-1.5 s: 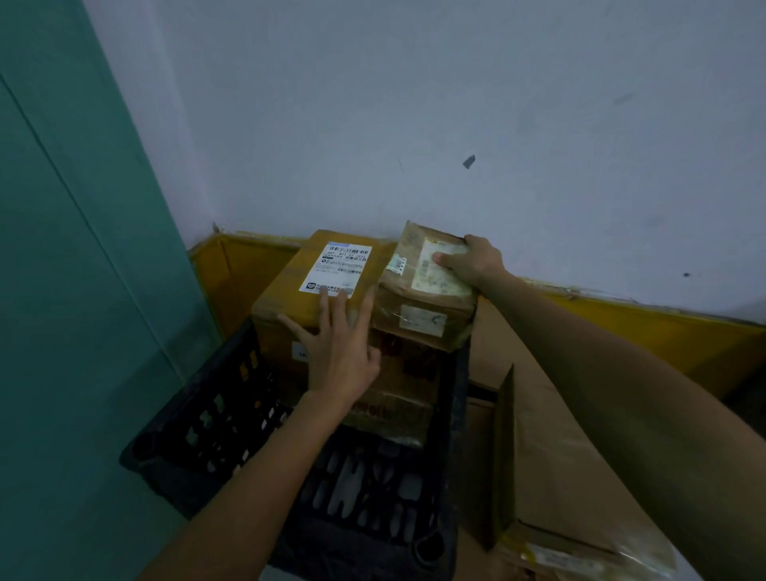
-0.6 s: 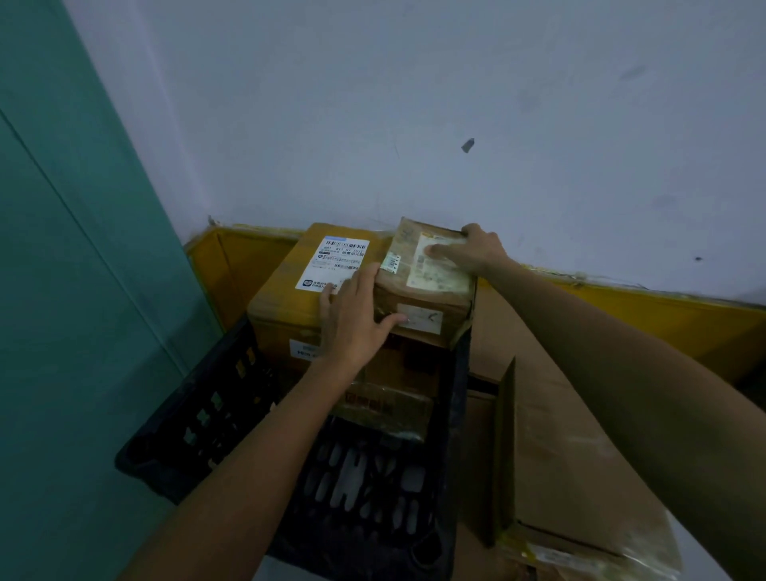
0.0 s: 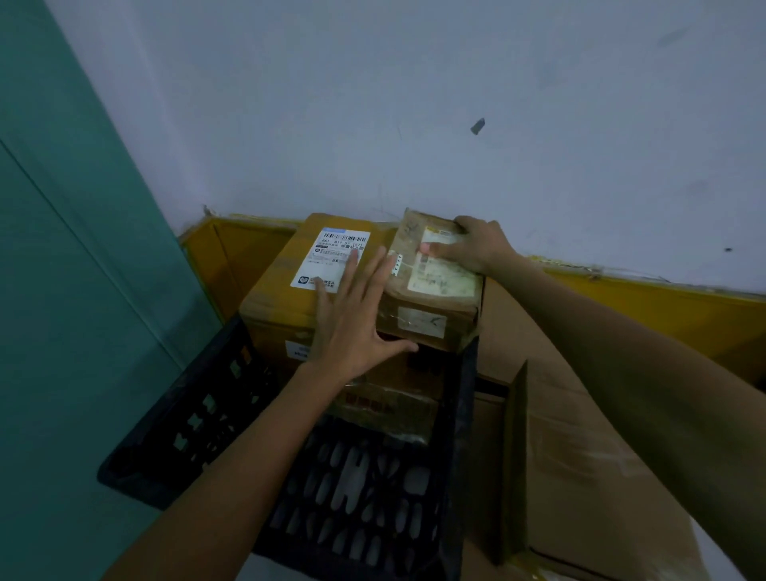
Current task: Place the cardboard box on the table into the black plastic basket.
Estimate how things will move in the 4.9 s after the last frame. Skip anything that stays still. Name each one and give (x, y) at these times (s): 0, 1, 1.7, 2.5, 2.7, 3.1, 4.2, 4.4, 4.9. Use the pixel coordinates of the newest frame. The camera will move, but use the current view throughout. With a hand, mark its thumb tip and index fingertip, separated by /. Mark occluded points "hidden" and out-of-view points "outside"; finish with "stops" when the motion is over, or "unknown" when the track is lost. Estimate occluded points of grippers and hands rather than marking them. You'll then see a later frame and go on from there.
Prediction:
small worn box with pale label: (433, 279) (431, 292) (429, 286) (439, 259) (438, 272) (429, 281) stops
yellow taped box: (309, 278) (309, 278) (309, 278) (298, 250) (306, 261) (307, 283) (309, 301) stops
flat box with white shipping label: (598, 479) (598, 479) (598, 479) (598, 479) (598, 479) (598, 479) (598, 479) (598, 479) (606, 512)
left hand: (425, 344)/(389, 247) (406, 289)/(392, 266) (407, 307)/(374, 255) (383, 276)/(393, 202) (383, 300)/(392, 224) (409, 321)/(372, 252) (582, 450)/(568, 385) (597, 485)/(580, 432) (574, 498)/(522, 466)
right hand: (414, 242)/(447, 228) (395, 244)/(418, 218) (440, 270)/(470, 246) (458, 243)/(475, 244) (452, 256)/(478, 249) (429, 264)/(473, 239) (597, 345)/(599, 304) (648, 396)/(626, 354) outside/(646, 497)

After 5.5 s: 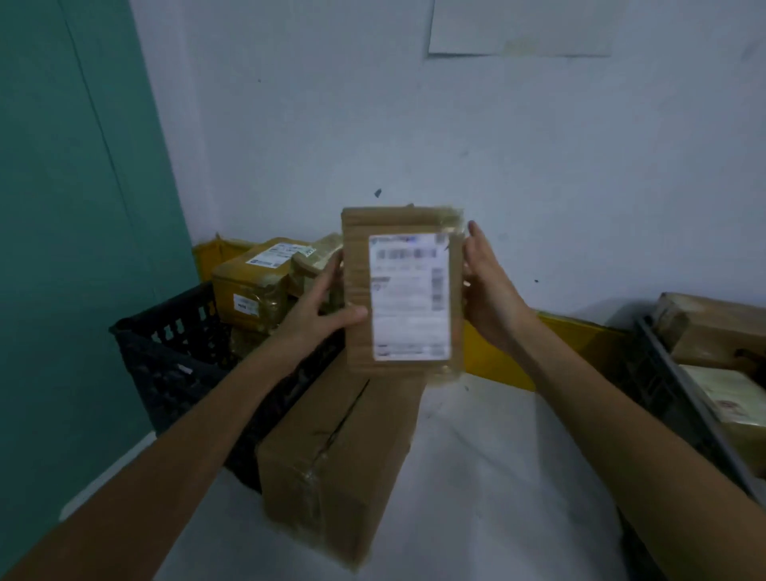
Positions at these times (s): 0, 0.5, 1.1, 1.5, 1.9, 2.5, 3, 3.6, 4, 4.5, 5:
small worn box with pale label: (316, 261) (316, 261) (316, 261) (316, 261) (316, 261) (316, 261) (326, 264) (297, 202) (308, 211) (201, 290) (205, 340)
yellow taped box: (259, 281) (259, 281) (259, 281) (259, 281) (259, 281) (259, 281) (259, 281) (272, 280) (275, 277) stops
flat box with white shipping label: (403, 292) (352, 272) (211, 295) (220, 361) (228, 378) (214, 358) (214, 358) (214, 358) (214, 358) (214, 358) hidden
left hand: (373, 306)/(357, 249) (333, 284)/(305, 237) (172, 323)/(149, 302) (168, 331)/(176, 328) (162, 337)/(175, 328) (214, 281)/(210, 258) (312, 284)/(302, 244) (246, 301)/(242, 267) (271, 296)/(270, 272) (148, 311)/(150, 318) (157, 307)/(156, 298)
right hand: (447, 240)/(459, 224) (360, 243)/(394, 212) (211, 286)/(227, 274) (205, 361)/(214, 355) (212, 379)/(219, 380) (215, 260)/(212, 259) (335, 257)/(349, 269) (311, 202)/(329, 183) (326, 214)/(335, 200) (233, 276)/(231, 255) (220, 337)/(224, 322)

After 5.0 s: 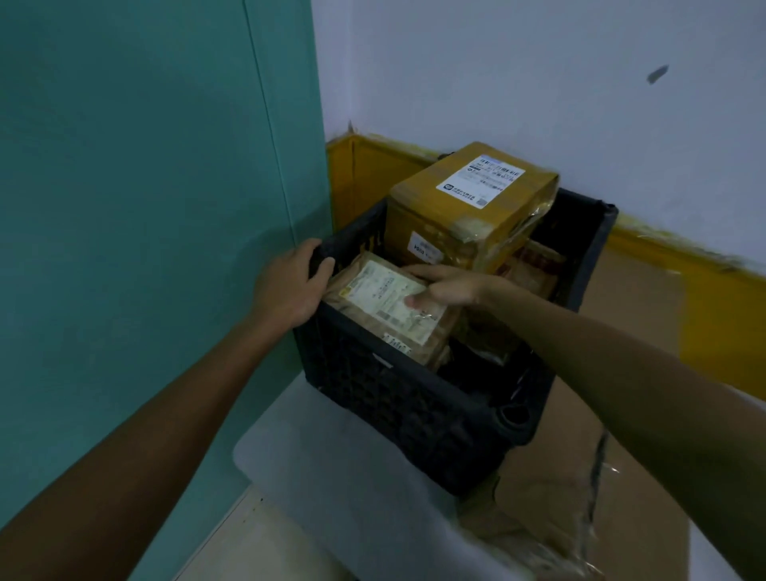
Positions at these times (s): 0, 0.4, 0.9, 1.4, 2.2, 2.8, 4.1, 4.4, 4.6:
box with torn blue-and-white label: (634, 300) (634, 300) (634, 300) (630, 307) outside outside outside (606, 167) (540, 131)
left hand: (328, 253)/(320, 235) (376, 245)/(363, 217) (672, 298)/(666, 255) (616, 358)/(596, 316) outside outside outside (593, 143)/(583, 105) (496, 88)/(497, 71)
right hand: (401, 299)/(396, 271) (426, 249)/(423, 208) (692, 270)/(719, 236) (631, 346)/(670, 316) outside outside outside outside (664, 92)/(732, 53)

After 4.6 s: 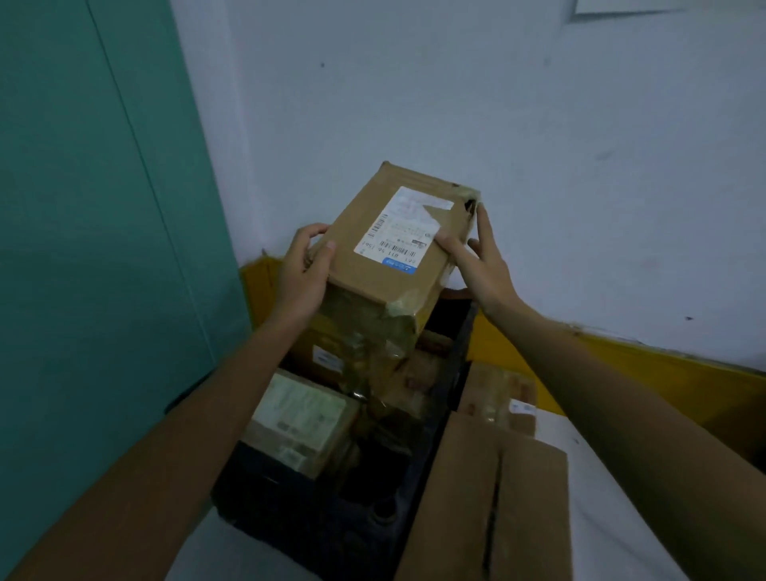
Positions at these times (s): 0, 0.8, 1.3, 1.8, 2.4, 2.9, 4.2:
box with torn blue-and-white label: (393, 252) (354, 265) stops
worn box with split white label: (498, 398) (498, 398) (498, 398) (498, 398) (494, 415) (542, 375) (517, 299)
left hand: (328, 237)/(331, 224) (332, 258)/(315, 229) (494, 365)/(488, 328) (514, 396)/(506, 375) (508, 403)/(478, 366) (546, 375)/(509, 336) (486, 319)/(461, 309)
right hand: (444, 230)/(484, 202) (415, 263)/(444, 240) (515, 343)/(536, 315) (531, 407)/(547, 388) (511, 399)/(536, 387) (572, 354)/(579, 336) (610, 232)/(603, 226)

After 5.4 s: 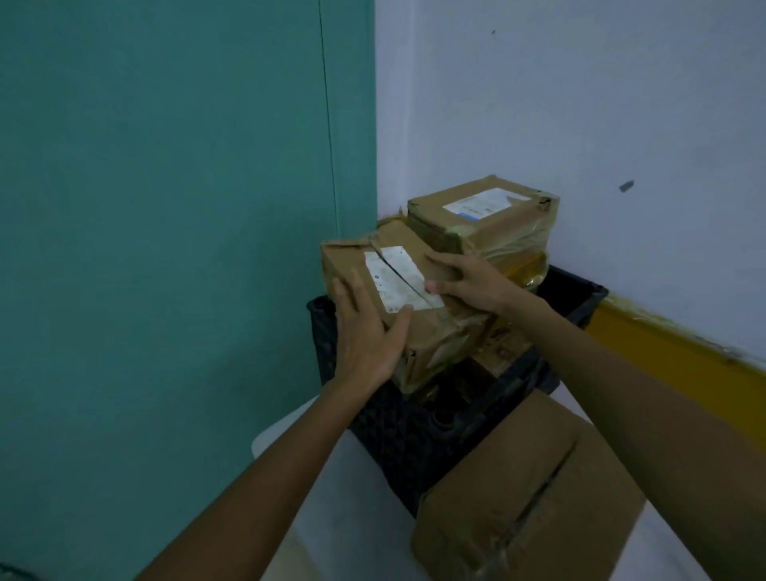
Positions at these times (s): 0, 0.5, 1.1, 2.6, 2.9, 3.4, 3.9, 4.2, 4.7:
worn box with split white label: (405, 302) (413, 315) (424, 320) (425, 333) stops
large taped cardboard box: (533, 497) (533, 497) (533, 497) (532, 545) (581, 578) (659, 537) (698, 533) (732, 565) (713, 547)
left hand: (407, 300)/(349, 264) (464, 349)/(433, 314) (493, 366)/(464, 343) (454, 519)/(463, 534) (527, 576)/(495, 552) outside/(563, 535) (582, 466)/(578, 499) (605, 454)/(617, 483) (669, 533)/(633, 433)
right hand: (422, 282)/(424, 251) (447, 291)/(429, 274) (497, 299)/(493, 264) (635, 550)/(638, 509) outside/(716, 576) outside outside outside outside

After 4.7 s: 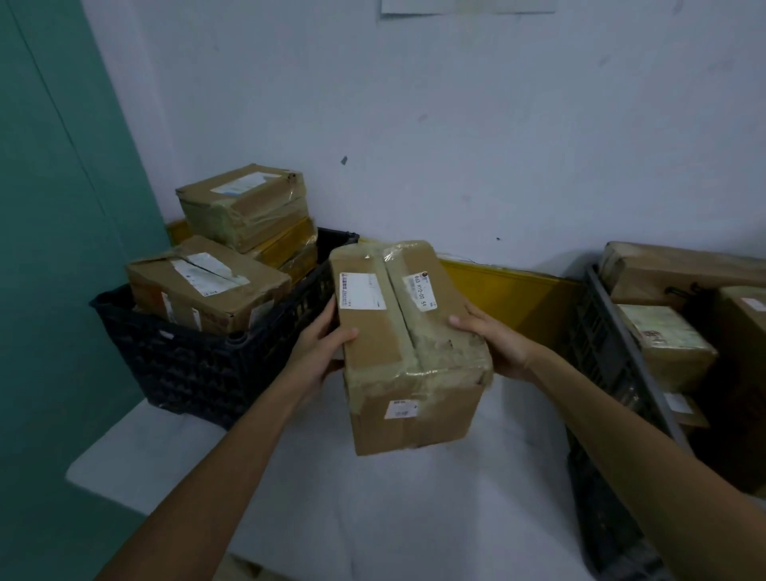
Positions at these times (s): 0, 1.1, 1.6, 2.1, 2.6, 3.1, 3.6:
large taped cardboard box: (409, 345) (496, 323) (431, 281) (464, 246) (687, 225) outside outside
left hand: (355, 326)/(337, 288) (459, 341)/(434, 299) (408, 323)/(383, 285) (436, 291)/(419, 256) (632, 233)/(602, 198) outside outside
right hand: (443, 322)/(438, 293) (516, 313)/(565, 271) (461, 271)/(505, 236) (499, 244)/(557, 202) (728, 211)/outside outside outside

